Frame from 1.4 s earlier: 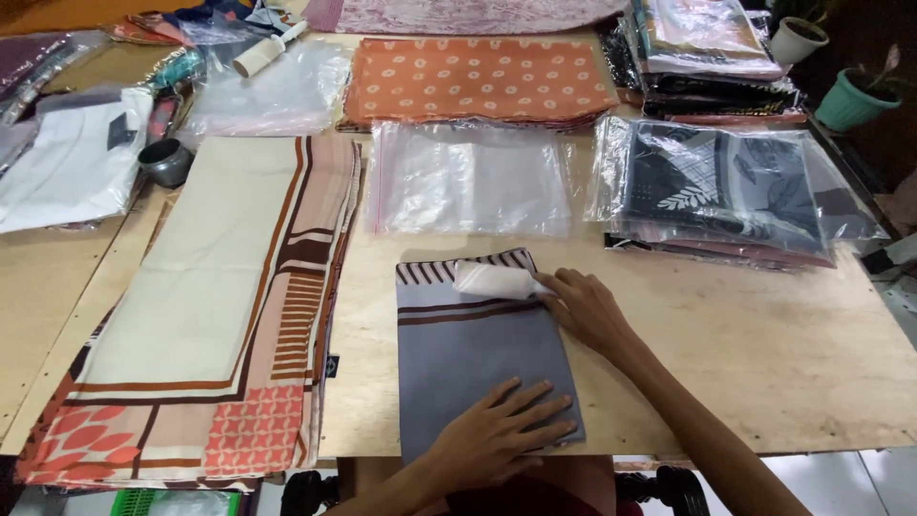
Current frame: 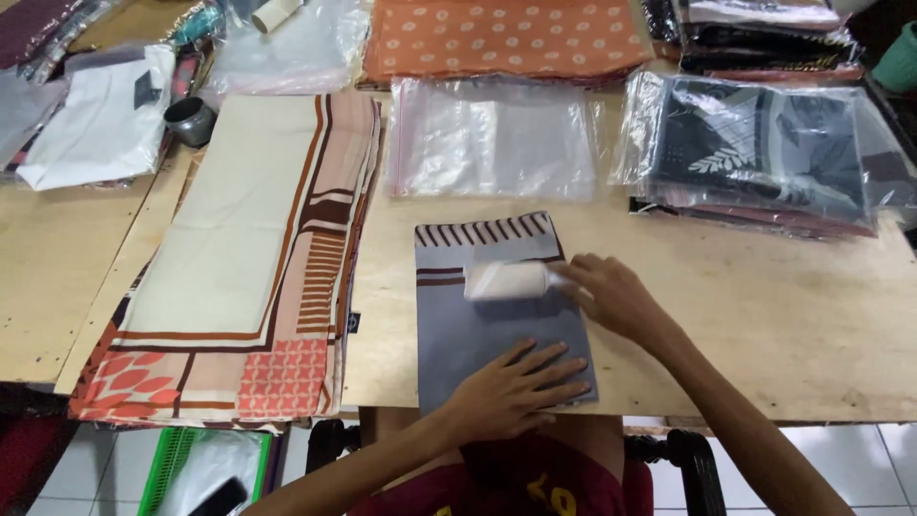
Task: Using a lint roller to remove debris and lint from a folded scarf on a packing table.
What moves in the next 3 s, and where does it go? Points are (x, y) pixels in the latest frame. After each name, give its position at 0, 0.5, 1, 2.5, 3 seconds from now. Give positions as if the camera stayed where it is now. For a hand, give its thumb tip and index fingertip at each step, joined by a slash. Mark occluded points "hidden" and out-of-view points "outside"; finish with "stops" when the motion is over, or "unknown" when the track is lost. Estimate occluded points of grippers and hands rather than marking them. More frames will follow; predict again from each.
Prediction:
white lint roller: (512, 280) (509, 275) (515, 231) (523, 237) (532, 249)
left hand: (557, 419)/(588, 385) (557, 420)/(587, 385) (555, 420)/(588, 385) (555, 426)/(585, 383) (565, 424)/(593, 364)
right hand: (561, 285)/(551, 265) (559, 285)/(548, 265) (558, 247)/(553, 229) (566, 250)/(565, 231) (578, 262)/(573, 242)

